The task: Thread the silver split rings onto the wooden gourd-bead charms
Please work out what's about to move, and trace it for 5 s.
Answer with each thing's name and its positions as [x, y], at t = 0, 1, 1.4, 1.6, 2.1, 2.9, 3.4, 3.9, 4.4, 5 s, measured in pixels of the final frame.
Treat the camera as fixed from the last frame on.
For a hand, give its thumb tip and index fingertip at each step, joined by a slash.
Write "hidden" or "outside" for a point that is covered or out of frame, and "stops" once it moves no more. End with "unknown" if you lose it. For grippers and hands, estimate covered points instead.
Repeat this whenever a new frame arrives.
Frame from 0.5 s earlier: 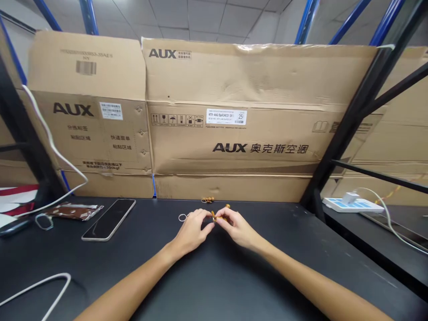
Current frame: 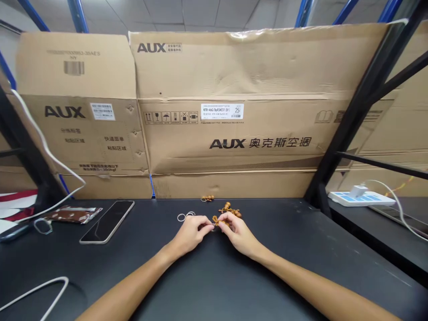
wooden gourd-bead charm: [217, 221] [216, 227] [217, 228] [217, 228] [215, 230] [220, 226] [220, 226] [219, 230] stops
left hand: [214, 226]/[214, 231] [216, 233]/[215, 232] [214, 230]/[214, 232] [212, 230]/[213, 233] [217, 239]/[213, 238] [211, 231]/[211, 236] stops
right hand: [219, 221]/[219, 223] [218, 224]/[217, 227] [216, 229]/[216, 228] [216, 229]/[217, 228] [218, 229]/[216, 227] [221, 226]/[220, 225] [219, 227]/[218, 227] [216, 231]/[217, 233] stops

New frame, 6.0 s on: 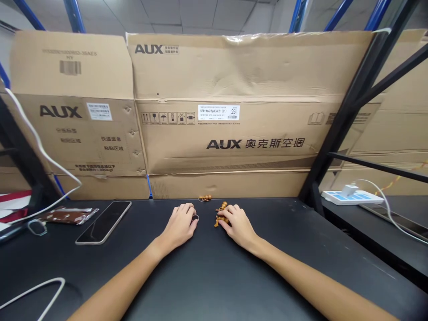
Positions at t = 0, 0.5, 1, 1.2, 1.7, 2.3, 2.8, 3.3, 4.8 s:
wooden gourd-bead charm: [206, 197] [206, 197] [206, 197] [206, 197] [206, 211] [206, 227] stops
silver split ring: hidden [203, 200] [203, 200] [203, 200] hidden hidden [203, 232] stops
left hand: [196, 219]/[198, 217] [195, 218]/[197, 214] [187, 212]/[191, 208] [197, 209]/[199, 203] [204, 227]/[209, 224] [201, 234]/[208, 234] [201, 235]/[204, 238] stops
right hand: [221, 220]/[217, 215] [223, 216]/[217, 211] [224, 212]/[220, 209] [224, 211]/[220, 208] [224, 211]/[220, 209] [209, 232]/[206, 230] [211, 229]/[211, 234] stops

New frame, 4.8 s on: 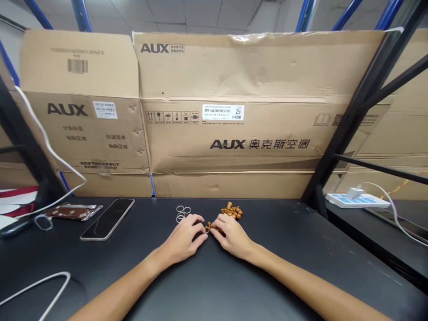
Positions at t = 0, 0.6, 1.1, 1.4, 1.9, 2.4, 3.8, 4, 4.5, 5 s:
left hand: [206, 235]/[205, 237] [204, 233]/[207, 238] [204, 233]/[207, 237] [203, 234]/[203, 239] [194, 224]/[196, 210] [189, 217]/[191, 208] [197, 226]/[201, 222] stops
right hand: [212, 229]/[213, 232] [211, 232]/[210, 235] [211, 232]/[211, 235] [214, 227]/[215, 231] [219, 220]/[218, 207] [220, 219]/[218, 208] [218, 227]/[214, 231] [218, 227]/[214, 230] [234, 210]/[226, 205] [227, 213]/[229, 217]

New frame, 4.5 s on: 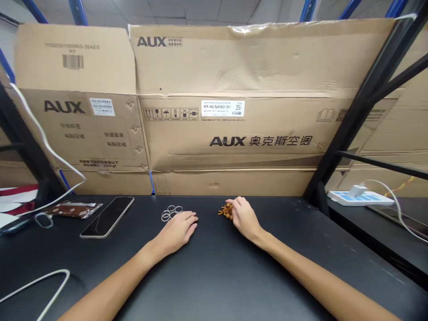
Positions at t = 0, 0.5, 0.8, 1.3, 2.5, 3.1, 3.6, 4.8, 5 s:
wooden gourd-bead charm: hidden hidden [223, 212] [212, 222] [210, 229] [213, 232] stops
left hand: [195, 224]/[200, 219] [195, 225]/[200, 220] [196, 225]/[200, 220] [197, 225]/[196, 217] [200, 228]/[205, 227] [200, 228]/[205, 227] unknown
right hand: [234, 208]/[226, 203] [226, 211]/[228, 215] [226, 214]/[227, 218] [216, 224]/[214, 227] [216, 220]/[215, 221] [215, 219]/[216, 217] [214, 221]/[216, 219] [212, 229]/[210, 232] [212, 229]/[210, 232]

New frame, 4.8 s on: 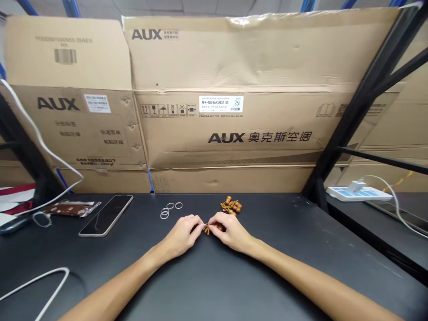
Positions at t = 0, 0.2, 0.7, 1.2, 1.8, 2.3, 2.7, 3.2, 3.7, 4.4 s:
silver split ring: [203, 226] [203, 226] [205, 226] [205, 226] [204, 224] [206, 223] [206, 218] [210, 222] stops
left hand: [203, 225]/[204, 232] [203, 225]/[204, 231] [204, 227]/[206, 232] [205, 225]/[206, 233] [202, 219]/[204, 228] [204, 221]/[207, 228] [209, 226]/[210, 229] [207, 227]/[210, 232] stops

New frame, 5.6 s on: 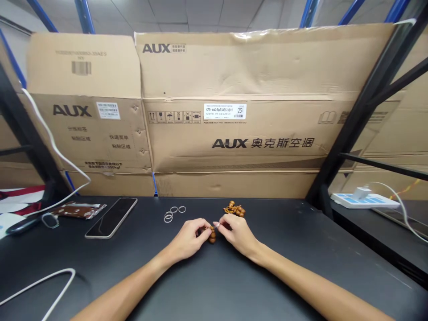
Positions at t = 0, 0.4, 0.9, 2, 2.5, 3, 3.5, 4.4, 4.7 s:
wooden gourd-bead charm: [212, 235] [212, 230] [201, 197] stops
silver split ring: [216, 225] [211, 222] [207, 199] stops
silver split ring: [182, 210] [182, 210] [182, 210] [182, 210] [182, 210] [182, 210] [189, 210] [204, 226] [202, 226]
left hand: [213, 228]/[215, 237] [205, 224]/[205, 222] [206, 235]/[209, 222] [206, 235]/[209, 222] [206, 234]/[208, 222] [203, 230]/[199, 217] [204, 230]/[199, 217] [205, 231]/[209, 228] [204, 230]/[207, 228]
right hand: [216, 223]/[221, 230] [216, 222]/[222, 234] [212, 236]/[207, 221] [211, 252]/[207, 220] [209, 254]/[207, 222] [208, 254]/[210, 223] [221, 220]/[224, 206] [224, 226]/[213, 219] [221, 228]/[214, 224]

